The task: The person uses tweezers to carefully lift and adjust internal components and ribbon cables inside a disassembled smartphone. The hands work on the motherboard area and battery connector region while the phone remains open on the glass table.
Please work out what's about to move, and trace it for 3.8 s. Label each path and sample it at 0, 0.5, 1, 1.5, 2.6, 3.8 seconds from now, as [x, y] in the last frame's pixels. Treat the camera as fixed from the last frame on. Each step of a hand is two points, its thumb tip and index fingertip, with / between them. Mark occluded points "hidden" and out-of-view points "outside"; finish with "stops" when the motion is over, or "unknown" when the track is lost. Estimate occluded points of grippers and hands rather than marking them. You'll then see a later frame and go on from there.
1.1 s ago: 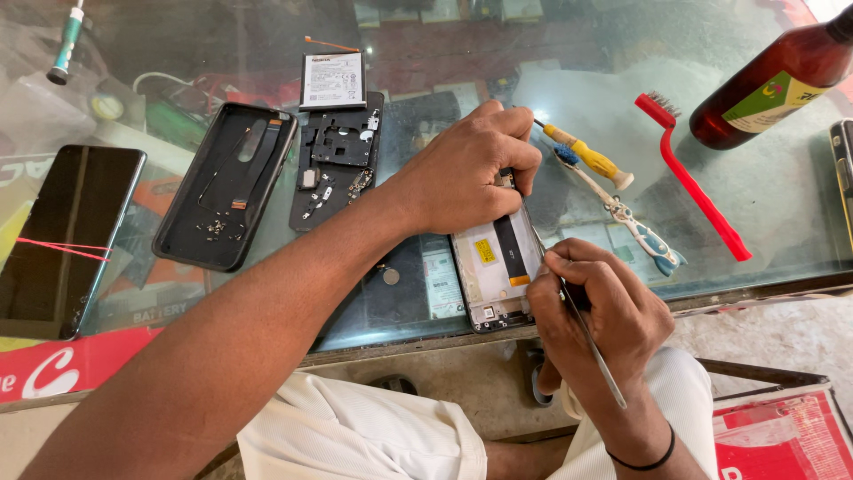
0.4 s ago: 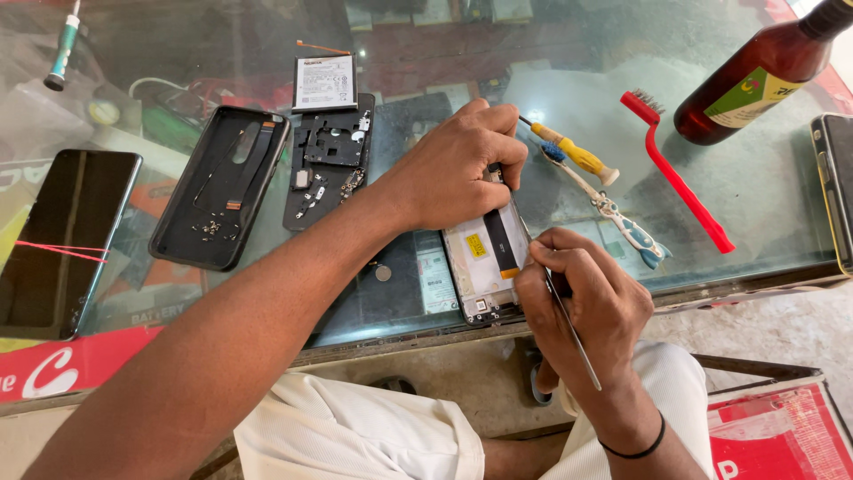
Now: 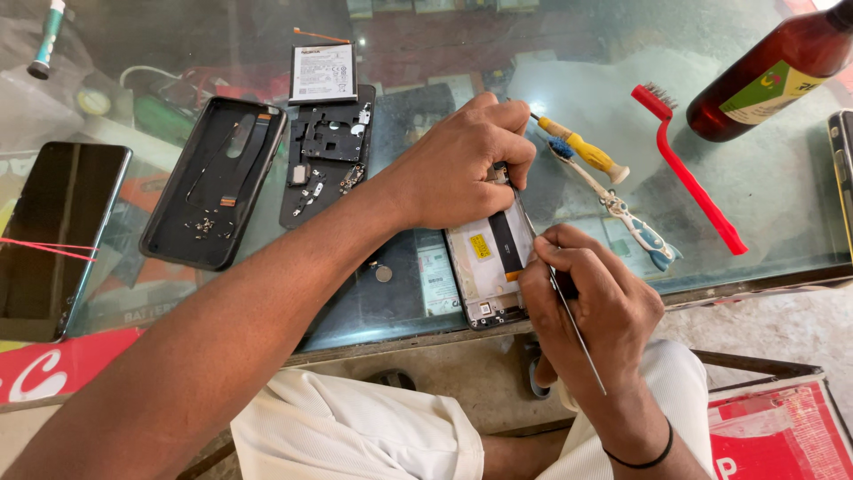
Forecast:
metal tweezers: [561, 296] [562, 297] [560, 291] [562, 299] [689, 397] [669, 399]
left hand: [499, 188]/[499, 188] [502, 188]/[502, 188] [502, 189]/[501, 187] [502, 188]/[500, 190] [461, 352]/[459, 337] [374, 447]/[361, 433]
right hand: [534, 261]/[546, 250] [534, 259]/[546, 254] [533, 262]/[545, 253] [537, 264]/[548, 256] [620, 373]/[632, 378] [622, 368]/[630, 352]

